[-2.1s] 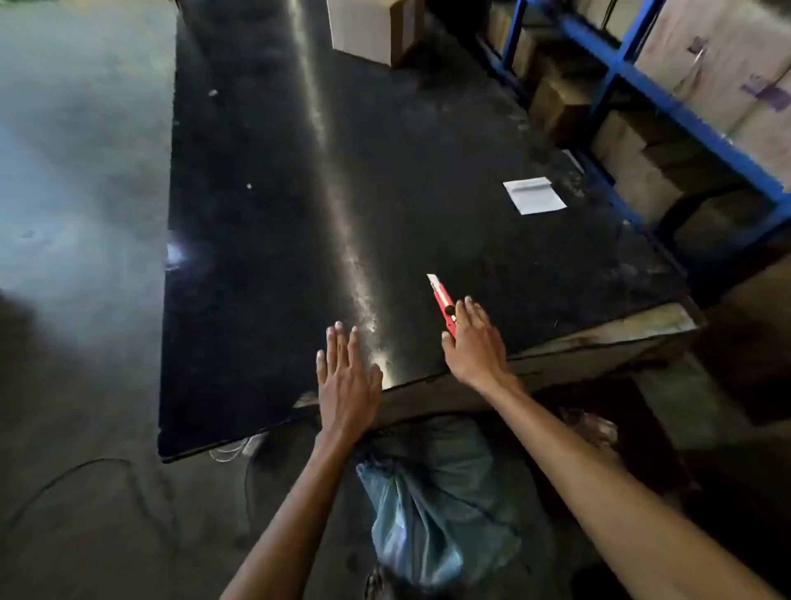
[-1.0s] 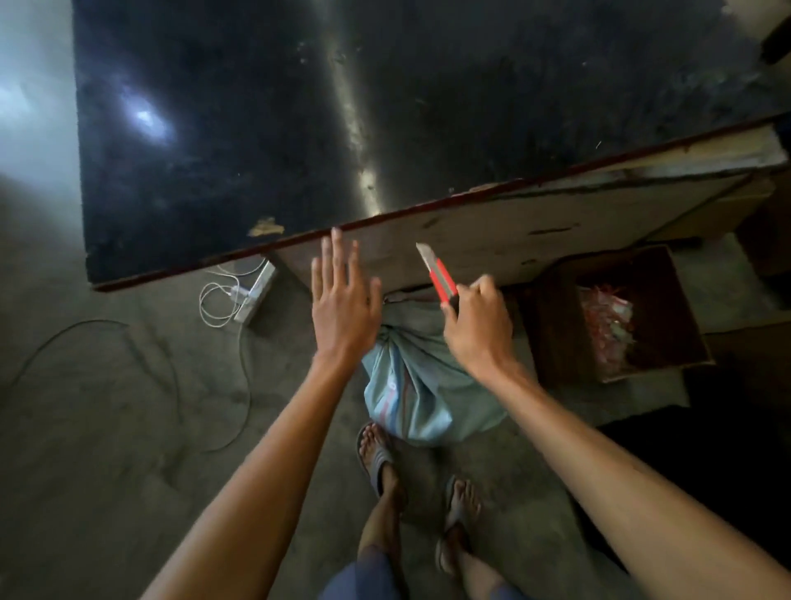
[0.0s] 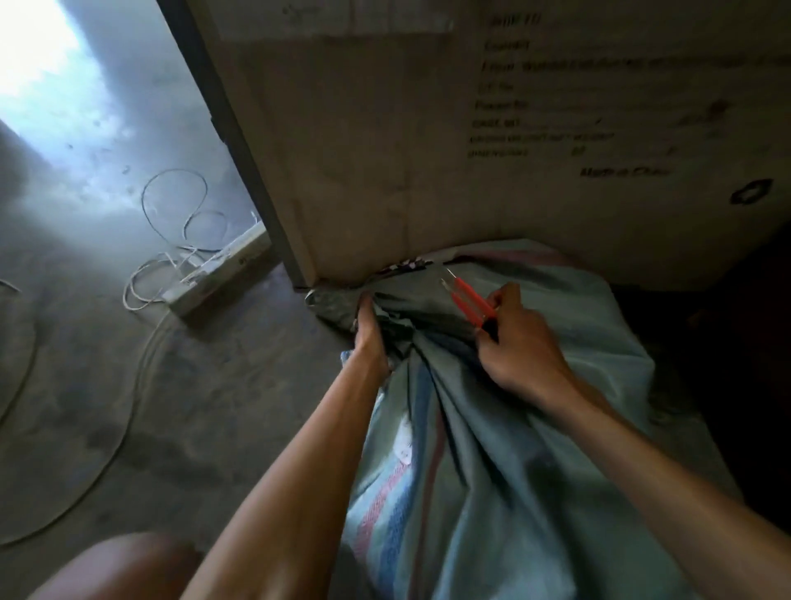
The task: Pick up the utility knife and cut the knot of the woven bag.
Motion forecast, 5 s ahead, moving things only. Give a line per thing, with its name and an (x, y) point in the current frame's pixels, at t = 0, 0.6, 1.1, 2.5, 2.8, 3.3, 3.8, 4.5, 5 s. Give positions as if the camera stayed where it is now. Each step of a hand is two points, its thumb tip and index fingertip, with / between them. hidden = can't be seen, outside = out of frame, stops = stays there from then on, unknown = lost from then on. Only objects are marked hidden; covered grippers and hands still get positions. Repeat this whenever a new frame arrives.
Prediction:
red utility knife: (473, 306) outside outside outside outside outside outside outside outside
blue-green striped woven bag: (494, 452) (558, 512) (614, 544) (568, 481) (578, 505) (579, 506) (581, 509) (604, 511) (593, 518)
red plastic string: hidden hidden outside (586, 261) (583, 255) (586, 257) (555, 257) (573, 238) (528, 243)
left hand: (372, 281)/(388, 316) (572, 233)/(513, 170) (699, 239)/(768, 278) (529, 177)/(609, 237) (712, 280)/(628, 226) (584, 218)/(604, 239) (499, 212)/(626, 266) (670, 259)/(640, 269) (604, 201)/(641, 221)
right hand: (478, 326)/(488, 306) (712, 188)/(747, 169) outside (745, 270)/outside (758, 269)/outside (755, 271)/outside (753, 269)/outside outside outside

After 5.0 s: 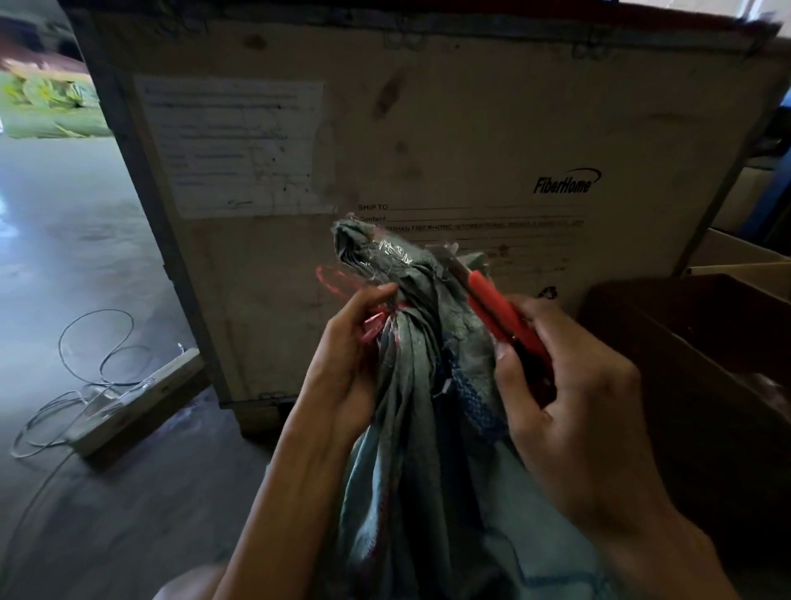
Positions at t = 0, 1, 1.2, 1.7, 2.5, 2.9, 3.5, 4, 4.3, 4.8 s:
red utility knife: (499, 312) (466, 327) (464, 330) (461, 339) (466, 341) (463, 343) (462, 344) (463, 341) (470, 338) (469, 340)
blue-green striped woven bag: (439, 489) (419, 474) (421, 471) (422, 470) (427, 479) (423, 480) (432, 487) (438, 495) stops
red plastic string: (370, 315) (360, 299) (361, 299) (359, 298) (366, 298) (365, 295) (363, 297) (375, 298) stops
left hand: (401, 291)/(419, 299) (390, 274)/(393, 276) (390, 275)/(393, 274) (389, 270)/(391, 266) (394, 272)/(393, 266) (388, 270)/(388, 269) (386, 270)/(389, 278) (389, 264)/(397, 279) stops
right hand: (495, 342)/(495, 303) (491, 342)/(463, 308) (486, 345)/(461, 312) (478, 368)/(469, 303) (479, 363)/(475, 304) (472, 369)/(481, 304) (470, 369)/(482, 306) (475, 362)/(481, 308) (481, 360)/(491, 303) (480, 361)/(491, 301)

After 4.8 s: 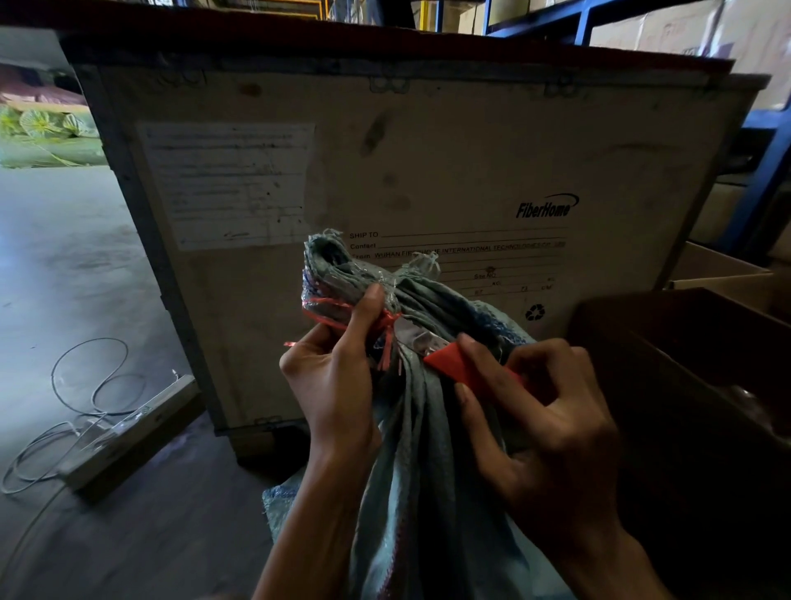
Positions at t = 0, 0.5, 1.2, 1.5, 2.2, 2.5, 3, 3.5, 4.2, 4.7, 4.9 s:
red utility knife: (455, 365) (462, 371) (446, 370) (461, 375) (461, 369) (461, 373) (456, 380) (462, 383) (544, 353) (564, 356) (577, 337)
blue-green striped woven bag: (433, 513) (438, 513) (426, 509) (430, 516) (442, 511) (441, 513) (439, 522) (451, 532) (450, 513) (475, 512) (470, 497)
red plastic string: (366, 323) (370, 327) (359, 327) (363, 325) (371, 330) (371, 332) (371, 340) (383, 347) (397, 352) (440, 371) (432, 362)
left hand: (382, 294)/(390, 307) (387, 293)/(395, 314) (376, 296)/(377, 335) (381, 300)/(369, 341) (393, 301)/(399, 335) (392, 308)/(394, 348) (395, 314)/(399, 343) (411, 334)/(411, 360) (415, 321)/(411, 346) (470, 335)/(453, 353) (441, 340)/(446, 333)
right hand: (466, 385)/(474, 328) (467, 390)/(486, 337) (444, 393)/(459, 349) (452, 397)/(470, 357) (458, 387)/(478, 351) (465, 390)/(480, 354) (458, 398)/(479, 362) (459, 401)/(481, 368) (529, 358)/(533, 336) (509, 374)/(525, 342) (541, 351)/(552, 320)

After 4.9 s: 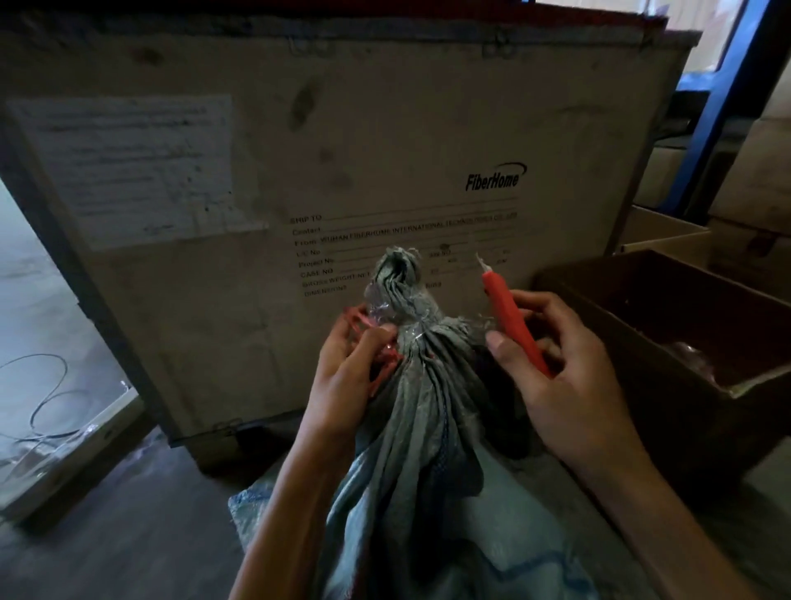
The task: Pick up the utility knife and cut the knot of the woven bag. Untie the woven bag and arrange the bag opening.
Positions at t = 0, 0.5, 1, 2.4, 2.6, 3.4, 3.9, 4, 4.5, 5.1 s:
red utility knife: (510, 317) (451, 326) (435, 334) (518, 341) (505, 379) outside outside outside outside hidden
blue-green striped woven bag: (426, 489) (414, 483) (411, 489) (429, 532) (403, 570) outside (405, 575) (405, 580) (357, 518) (363, 490)
red plastic string: (381, 351) (380, 351) (373, 350) (373, 361) (330, 386) hidden hidden hidden hidden hidden
left hand: (387, 328)/(395, 320) (368, 292)/(381, 315) (376, 301)/(368, 328) (389, 401)/(389, 403) (385, 391)/(346, 394) (415, 417)/(391, 407) (353, 389)/(357, 428) (363, 406)/(361, 444) (302, 376)/(302, 393) (255, 343)/(304, 340)
right hand: (486, 332)/(496, 298) (458, 351)/(445, 322) (447, 357)/(436, 328) (502, 346)/(507, 324) (504, 365)/(519, 359) outside (483, 389)/(478, 376) (496, 345)/(490, 334) (361, 349)/(410, 325) (447, 320)/(412, 358)

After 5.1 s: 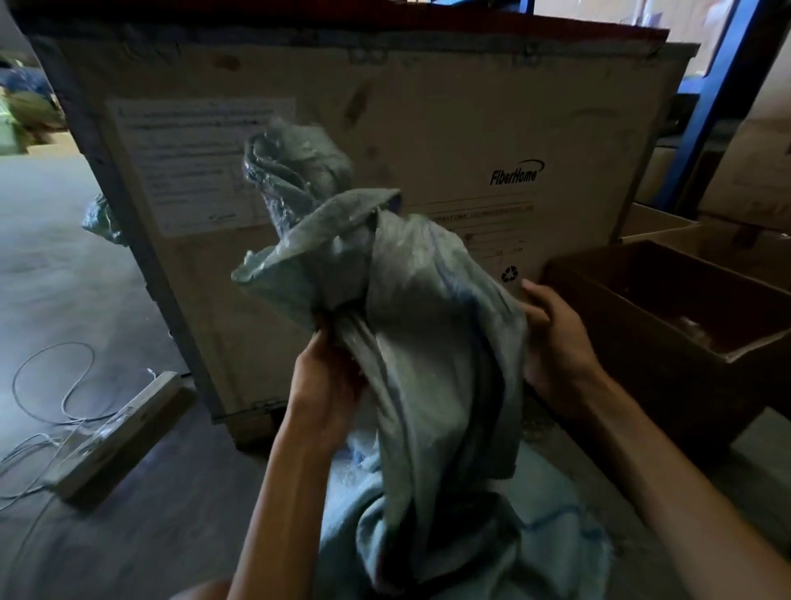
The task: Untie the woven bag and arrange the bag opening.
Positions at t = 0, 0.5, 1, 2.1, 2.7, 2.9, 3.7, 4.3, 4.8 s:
blue-green striped woven bag: (433, 433) (459, 434) (460, 453) (458, 453) (454, 448) (452, 441) (443, 454) (451, 458) (452, 460)
left hand: (328, 315)/(368, 313) (438, 335)/(436, 320) (388, 302)/(437, 306) (418, 311)/(399, 331) (414, 340)/(363, 299) (374, 344)/(344, 304) (352, 333)/(324, 325) (369, 323)/(362, 334) (355, 327)/(390, 332)
right hand: (502, 291)/(474, 322) (476, 319)/(467, 329) (460, 336)/(468, 292) (469, 342)/(473, 314) (494, 327)/(519, 304) (528, 340)/(557, 303) (540, 343)/(537, 337) (507, 350)/(509, 340) (502, 344)/(511, 374)

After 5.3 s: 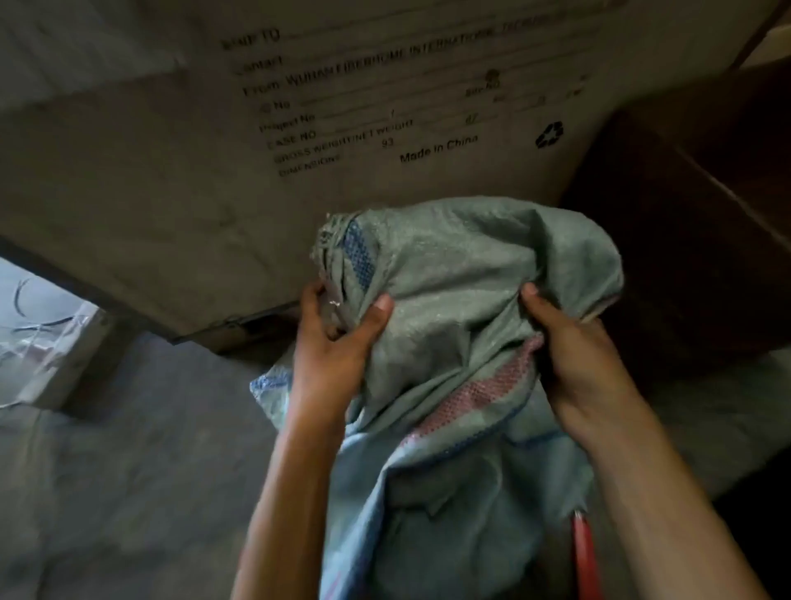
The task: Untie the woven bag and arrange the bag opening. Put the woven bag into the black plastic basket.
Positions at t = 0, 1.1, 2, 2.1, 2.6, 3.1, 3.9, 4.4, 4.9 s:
blue-green striped woven bag: (445, 408) hidden outside outside outside outside outside outside outside

